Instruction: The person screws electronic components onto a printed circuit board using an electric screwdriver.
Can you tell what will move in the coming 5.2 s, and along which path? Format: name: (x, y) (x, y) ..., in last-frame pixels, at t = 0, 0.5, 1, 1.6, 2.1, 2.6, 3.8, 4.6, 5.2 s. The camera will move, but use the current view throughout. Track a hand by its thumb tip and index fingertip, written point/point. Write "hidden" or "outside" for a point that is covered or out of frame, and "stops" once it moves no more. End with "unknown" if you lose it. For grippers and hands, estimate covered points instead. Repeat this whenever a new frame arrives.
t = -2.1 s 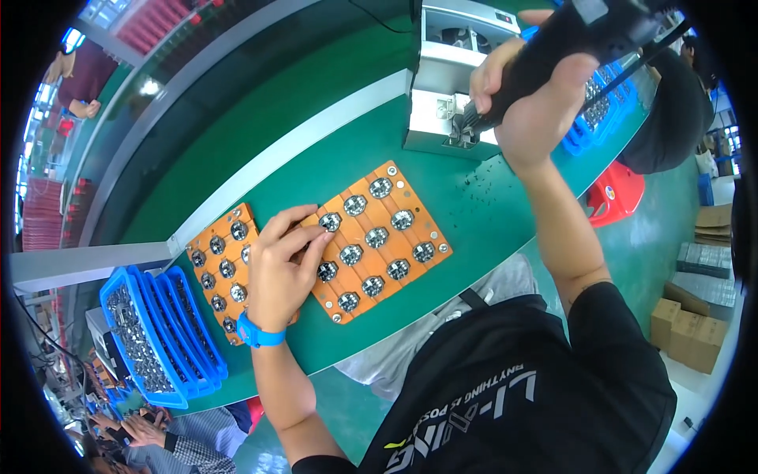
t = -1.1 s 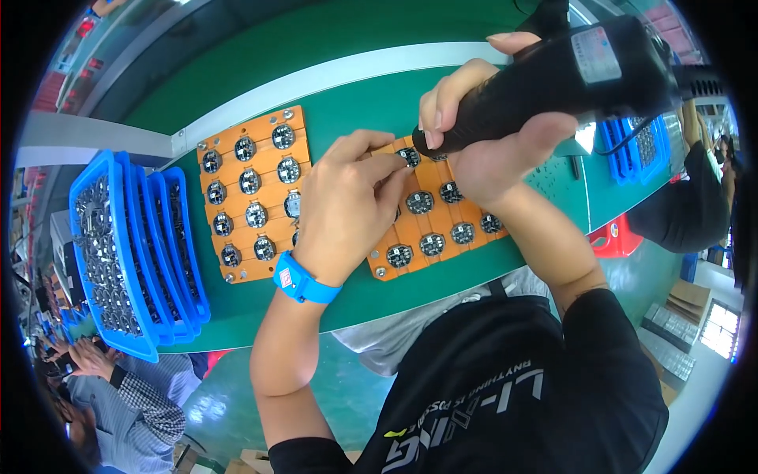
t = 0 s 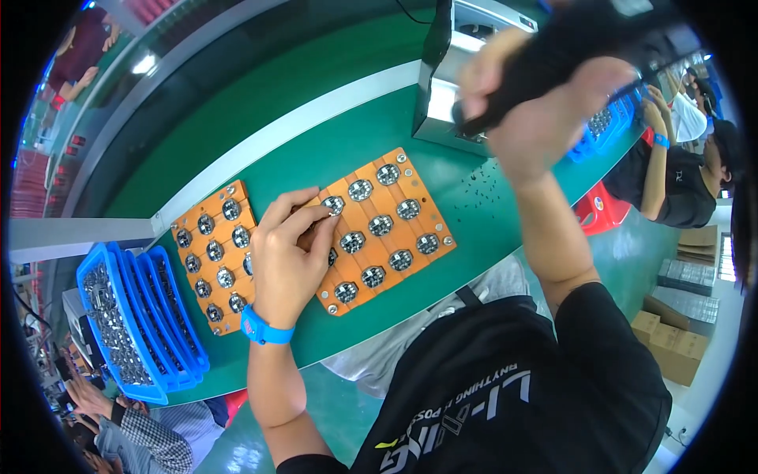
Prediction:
black electric screwdriver: (568, 50) (544, 49) (379, 94) (313, 111) (284, 83) (581, 38) (307, 124) (640, 61) (555, 39)
left hand: (330, 219)/(325, 211) (309, 232)/(316, 209) (299, 226)/(320, 207) (306, 228)/(322, 210) (296, 235)/(310, 216) (275, 234)/(284, 199) (305, 233)/(302, 223) (299, 234)/(294, 229) (301, 237)/(297, 231)
right hand: (632, 92)/(484, 66) (625, 73)/(540, 11) (399, 137)/(323, 83) (281, 177)/(275, 126) (276, 148)/(273, 101) (631, 65)/outside (316, 190)/(270, 109) (693, 102)/(632, 10) (598, 40)/(523, 12)

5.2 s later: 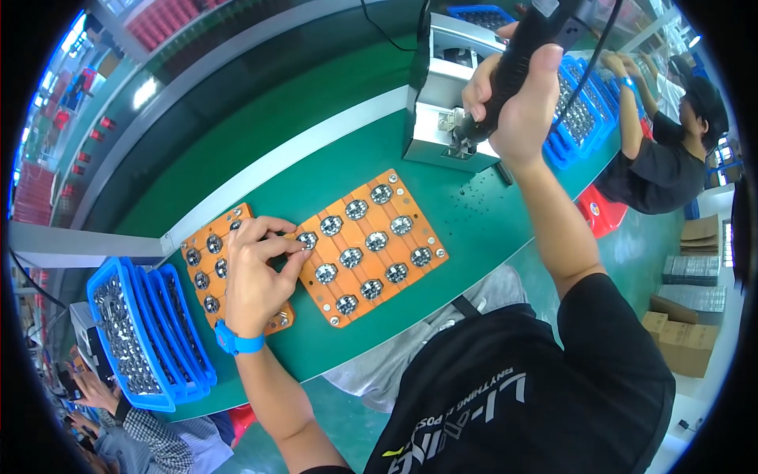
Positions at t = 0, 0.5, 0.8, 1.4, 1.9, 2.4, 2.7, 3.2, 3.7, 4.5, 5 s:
black electric screwdriver: (523, 53) (326, 137) (309, 153) (272, 160) (314, 79) (552, 52) (517, 61) (553, 58) (530, 60) (289, 164) (299, 166)
right hand: (561, 48)/(495, 31) (352, 176)/(288, 115) (333, 189)/(274, 128) (267, 213)/(249, 155) (309, 118)/(289, 101) (593, 60)/(518, 16) (542, 46)/(496, 38) (609, 60)/(527, 16) (570, 47)/(501, 29) (406, 211)/(272, 146) (407, 223)/(286, 164)

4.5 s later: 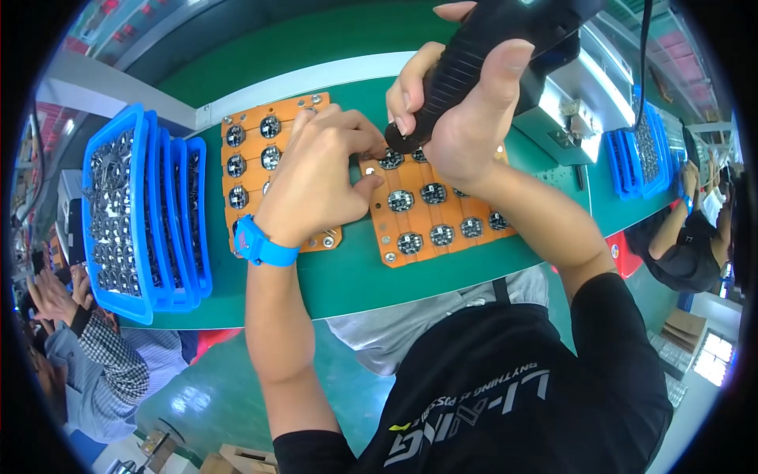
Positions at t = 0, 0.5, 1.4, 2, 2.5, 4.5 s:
black electric screwdriver: (480, 53) (463, 66) (565, 76) (632, 157) (624, 154) (607, 161)
orange fixture tray of round circuit boards: (443, 194) (443, 194) (443, 194) (443, 194) (445, 184) (212, 42)
left hand: (368, 174)/(374, 159) (370, 179)/(369, 160) (364, 177)/(363, 165) (377, 182)/(373, 148) (424, 188)/(419, 126) (357, 220)/(350, 199)
right hand: (572, 161)/(477, 25) (542, 176)/(455, 55) (655, 69)/outside (679, 180)/(657, 127) (681, 202)/(645, 108) (654, 193)/(628, 122)

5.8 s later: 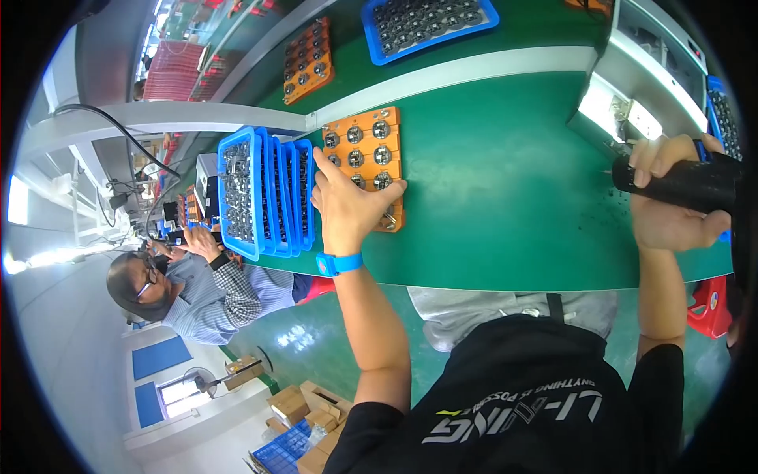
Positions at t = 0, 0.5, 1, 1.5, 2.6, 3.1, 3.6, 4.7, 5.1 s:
black electric screwdriver: (685, 184) (681, 113) (686, 136) (649, 157) (678, 63) (663, 63) (661, 104) (672, 71) (604, 97)
orange fixture tray of round circuit boards: (365, 168) (450, 151) (488, 164) (473, 164) stops
left hand: (398, 186)/(313, 152) (452, 198)/(389, 107) (469, 237)/(435, 131) (433, 250)/(424, 225) (436, 242)/(431, 207) (484, 238)/(490, 110) (478, 206)/(502, 118) (499, 192)/(503, 178) (497, 189)/(498, 180)
right hand: (731, 240)/(699, 120) (715, 123)/(672, 69) (715, 163)/(672, 66) (718, 235)/(649, 70) unknown

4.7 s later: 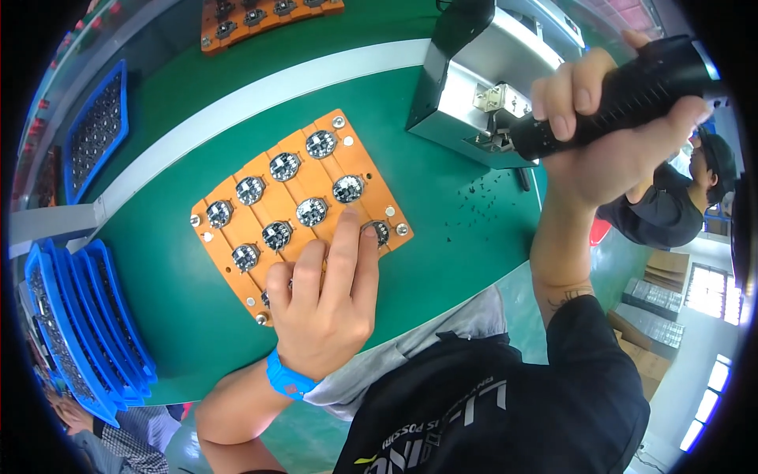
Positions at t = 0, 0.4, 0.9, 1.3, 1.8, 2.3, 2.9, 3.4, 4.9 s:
black electric screwdriver: (616, 101) (561, 160) (540, 176) (513, 151) (650, 154) (609, 83) (546, 173) (555, 177) (613, 110)
left hand: (353, 259)/(353, 240) (349, 255)/(348, 245) (356, 258)/(349, 242) (363, 257)/(364, 232) (369, 265)/(360, 247) (360, 270)/(350, 257) (359, 269)/(347, 261) (361, 269)/(348, 261) (361, 267)/(351, 254)
right hand: (710, 117)/(596, 7) (694, 253)/(550, 12) (643, 261)/(545, 49) (587, 261)/(437, 57) (702, 253)/(692, 90) (692, 138)/(691, 60) (614, 246)/(471, 54) (631, 249)/(478, 48) (705, 117)/(605, 35)

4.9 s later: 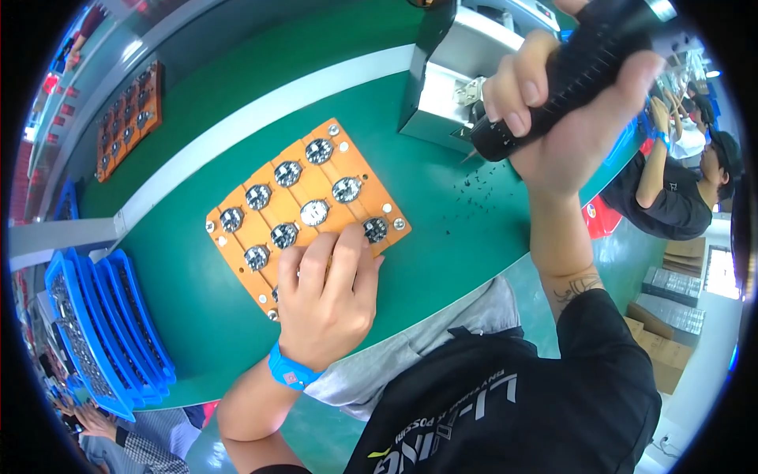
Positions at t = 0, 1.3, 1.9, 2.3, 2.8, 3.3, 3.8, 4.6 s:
black electric screwdriver: (574, 73) (487, 152) (651, 151) (620, 86) (551, 66) (455, 130) (415, 126) (583, 52)
left hand: (368, 264)/(357, 251) (365, 265)/(354, 250) (319, 310)/(314, 270) (344, 314)/(325, 261) (345, 304)/(332, 257) (345, 285)/(341, 245) (345, 292)/(342, 251) (333, 290)/(323, 256)
right hand: (660, 50)/(552, 7) (521, 281)/(368, 93) (710, 214)/outside (713, 123)/(635, 32) (657, 95)/outside (579, 173)/(399, 32) (509, 170)/(341, 70) (623, 56)/(612, 12)

